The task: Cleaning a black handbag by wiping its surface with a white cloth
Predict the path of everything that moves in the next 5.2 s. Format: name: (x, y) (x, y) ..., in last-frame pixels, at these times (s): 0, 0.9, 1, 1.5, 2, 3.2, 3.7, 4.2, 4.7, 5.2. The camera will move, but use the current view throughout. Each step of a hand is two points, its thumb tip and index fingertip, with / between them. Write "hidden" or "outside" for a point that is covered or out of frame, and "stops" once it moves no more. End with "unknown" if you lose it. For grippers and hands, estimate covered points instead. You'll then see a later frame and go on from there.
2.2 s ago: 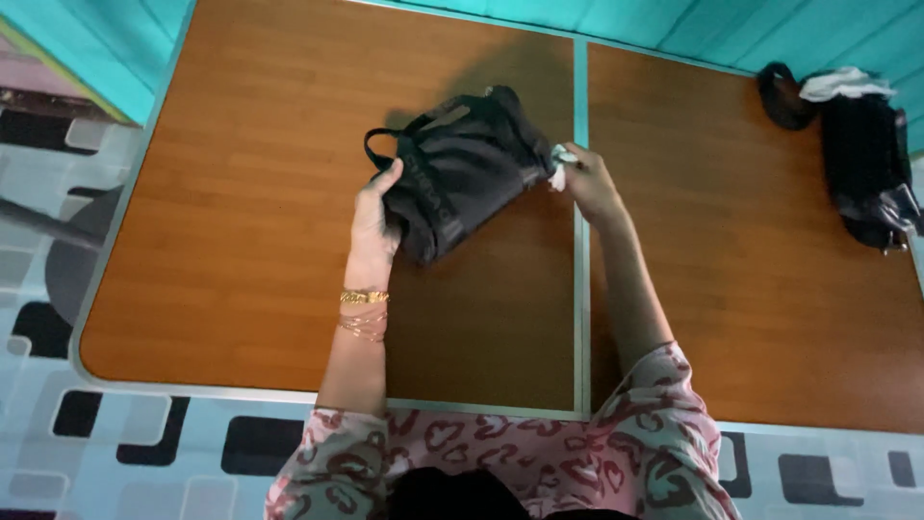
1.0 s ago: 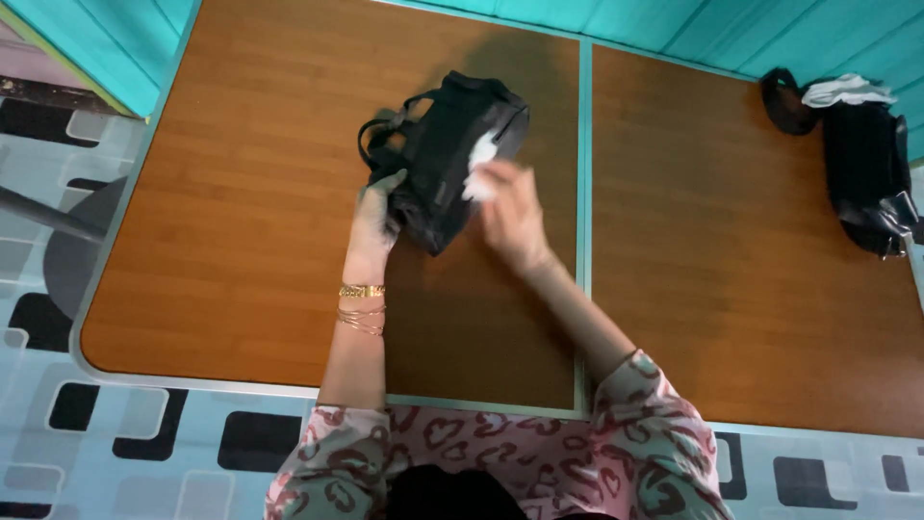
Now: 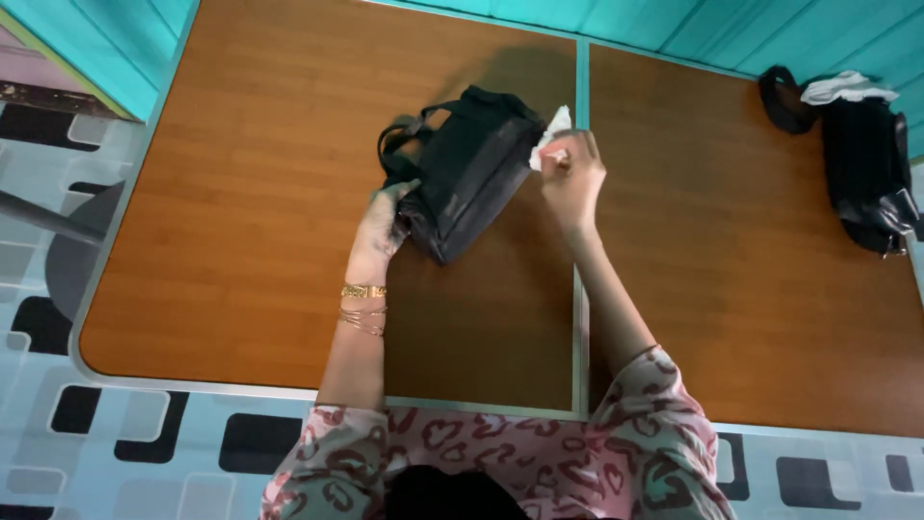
black handbag with two handles: (465, 173) (462, 174) (463, 172) (464, 182) (466, 191) (467, 186) (468, 181) (472, 184) (479, 182) (489, 183)
small white wiping cloth: (550, 139) (547, 148) (547, 149) (545, 153) (466, 173) (493, 195) (499, 218) (520, 161) (586, 129) (471, 198)
left hand: (428, 176)/(424, 180) (422, 181)/(417, 186) (419, 182)/(412, 185) (429, 179)/(407, 180) (422, 182)/(408, 181) (418, 185)/(414, 182) (422, 178)/(407, 179) (434, 163)/(417, 159) (441, 166)/(430, 165) (433, 166)/(424, 164)
right hand: (548, 151)/(545, 153) (519, 189)/(512, 196) (487, 230)/(483, 242) (544, 165)/(541, 153) (467, 210)/(463, 206) (490, 207)/(492, 203) (504, 218)/(509, 224) (539, 184)/(527, 181) (585, 148)/(592, 135) (485, 218)/(468, 216)

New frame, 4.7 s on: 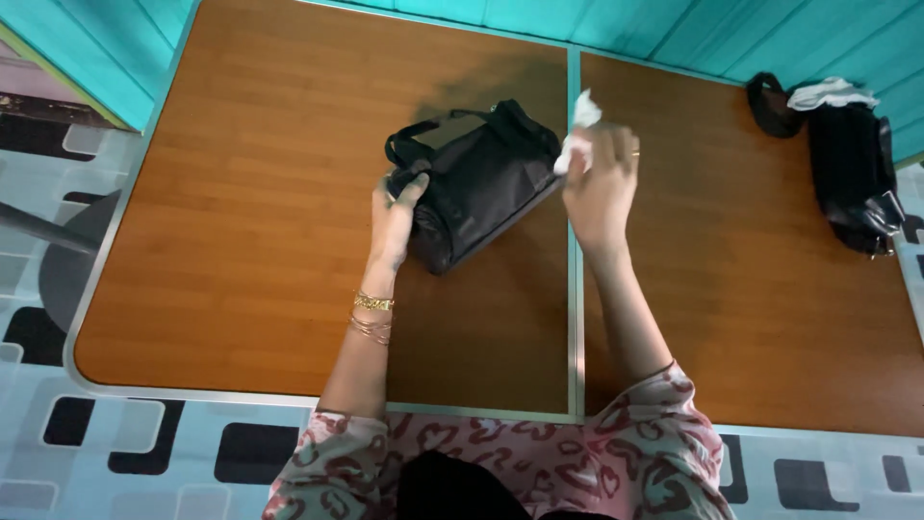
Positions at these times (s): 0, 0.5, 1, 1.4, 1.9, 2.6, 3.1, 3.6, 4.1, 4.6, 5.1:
small white wiping cloth: (577, 133) (465, 200) (511, 209) (523, 227) (479, 245) (555, 155) (455, 197) (481, 225) (538, 205) (576, 183) (475, 230)
left hand: (435, 170)/(425, 169) (428, 169)/(419, 168) (426, 167)/(420, 170) (434, 170)/(425, 168) (430, 170)/(422, 169) (429, 170)/(421, 169) (432, 174)/(423, 174) (431, 167)/(423, 164) (415, 164)/(405, 168) (420, 166)/(404, 166) (422, 163)/(400, 164)
right hand: (576, 151)/(583, 138) (479, 219)/(462, 217) (528, 223)/(507, 215) (529, 237)/(525, 235) (473, 246)/(471, 242) (561, 161)/(560, 153) (470, 220)/(457, 217) (478, 269)/(479, 264) (521, 223)/(520, 225) (567, 204)/(564, 206) (482, 262)/(479, 254)

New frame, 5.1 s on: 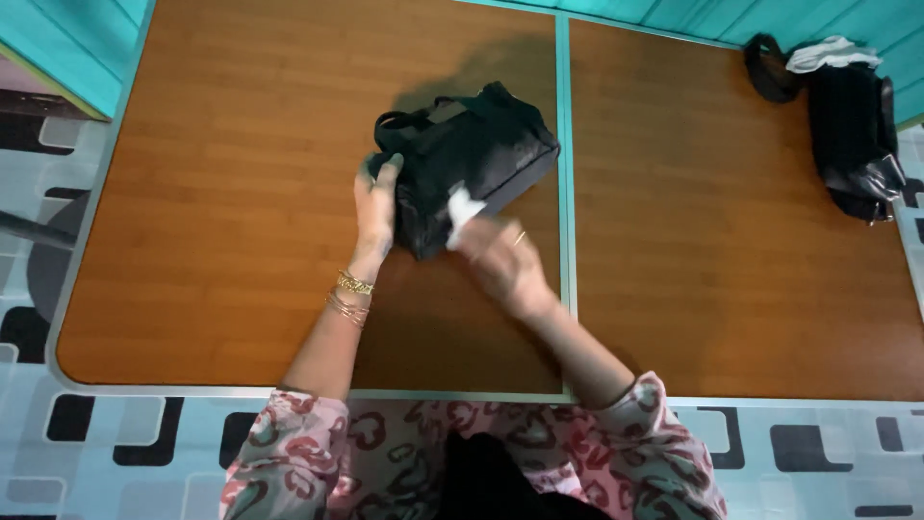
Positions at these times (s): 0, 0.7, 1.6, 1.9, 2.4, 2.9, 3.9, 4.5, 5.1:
black handbag with two handles: (466, 168) (467, 171) (509, 190) (516, 209) (520, 207) (498, 204) (488, 190) (479, 181) (473, 173)
small white wiping cloth: (462, 214) (533, 171) (450, 252) (588, 157) (492, 209) (605, 174) (452, 237) (444, 242) (564, 198)
left hand: (405, 146)/(383, 147) (409, 157)/(394, 150) (446, 188)/(441, 187) (464, 196)/(460, 199) (469, 197)/(454, 198) (442, 179)/(435, 190) (428, 167)/(417, 181) (422, 153)/(410, 167) (418, 146)/(409, 159)
right hand: (471, 247)/(467, 238) (520, 204)/(527, 210) (512, 244)/(530, 227) (596, 199)/(599, 193) (494, 232)/(484, 227) (601, 182)/(607, 186) (444, 285)/(430, 278) (456, 267)/(449, 257) (556, 201)/(550, 167)

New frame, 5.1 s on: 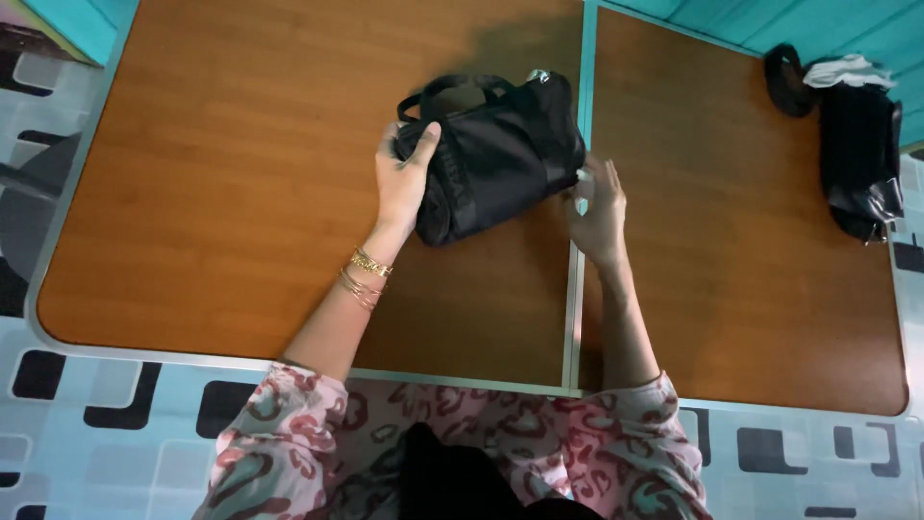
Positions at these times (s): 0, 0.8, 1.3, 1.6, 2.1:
black handbag with two handles: (494, 156) (496, 177) (495, 169) (503, 162) (518, 178)
small white wiping cloth: (582, 191) (477, 205) (573, 178) (574, 189) (558, 228)
left hand: (438, 122)/(427, 135) (444, 150)/(422, 150) (438, 148)/(419, 150) (447, 159)/(430, 158) (448, 144)/(425, 141)
right hand: (573, 193)/(572, 158) (492, 221)/(479, 204) (561, 200)/(563, 198) (574, 204)/(571, 196) (575, 209)/(582, 207)

